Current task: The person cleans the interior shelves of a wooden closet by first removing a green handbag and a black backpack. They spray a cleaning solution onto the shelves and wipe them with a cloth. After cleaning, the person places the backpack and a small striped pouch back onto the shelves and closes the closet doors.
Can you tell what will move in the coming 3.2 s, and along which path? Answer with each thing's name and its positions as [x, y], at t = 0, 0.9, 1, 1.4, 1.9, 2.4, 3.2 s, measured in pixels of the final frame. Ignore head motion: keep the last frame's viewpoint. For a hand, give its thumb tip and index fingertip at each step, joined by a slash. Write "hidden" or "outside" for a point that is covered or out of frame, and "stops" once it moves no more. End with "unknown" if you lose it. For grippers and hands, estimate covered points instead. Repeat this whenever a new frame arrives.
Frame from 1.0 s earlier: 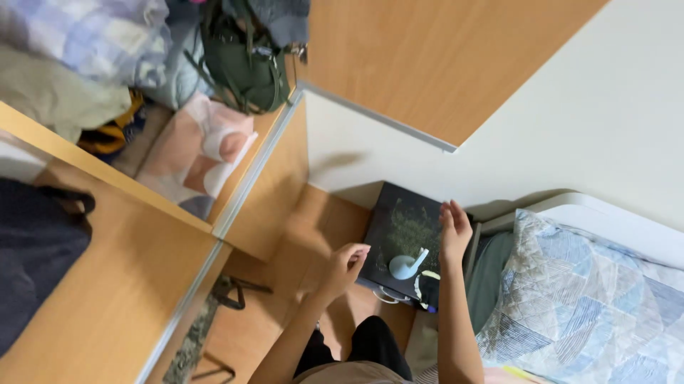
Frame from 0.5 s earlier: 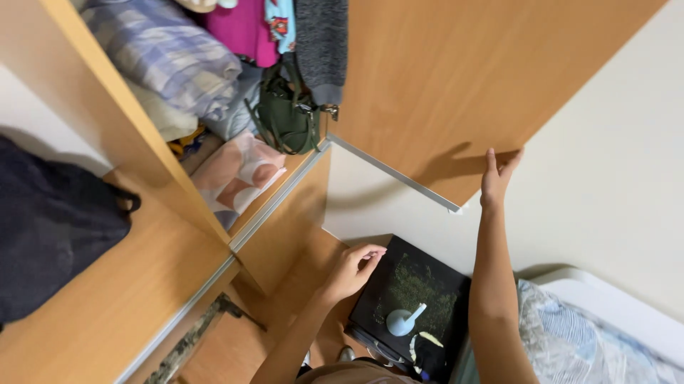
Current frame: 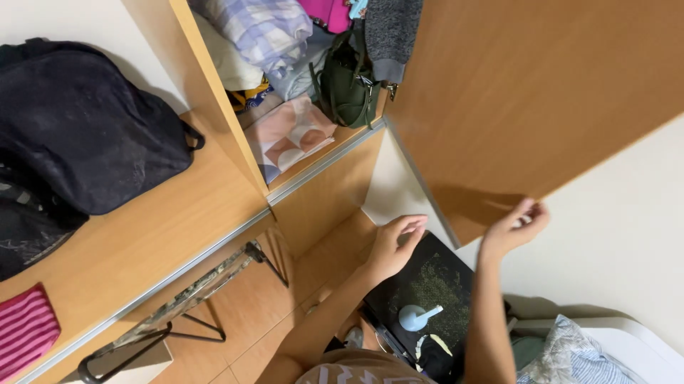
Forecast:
wooden closet door: [513, 96] [281, 67] [267, 60] [286, 46] [287, 40] [266, 51] [159, 143]
left hand: [423, 230]/[425, 218] [221, 186]/[147, 156] [209, 177]/[120, 151] [199, 153]/[142, 125] [189, 148]/[167, 124] [175, 167]/[158, 143] [171, 271]/[126, 255]
right hand: [528, 200]/[532, 200] [234, 202]/[243, 181] [221, 200]/[230, 176] [203, 187]/[217, 156] [195, 186]/[211, 150] [179, 217]/[195, 177] [178, 290]/[194, 253]

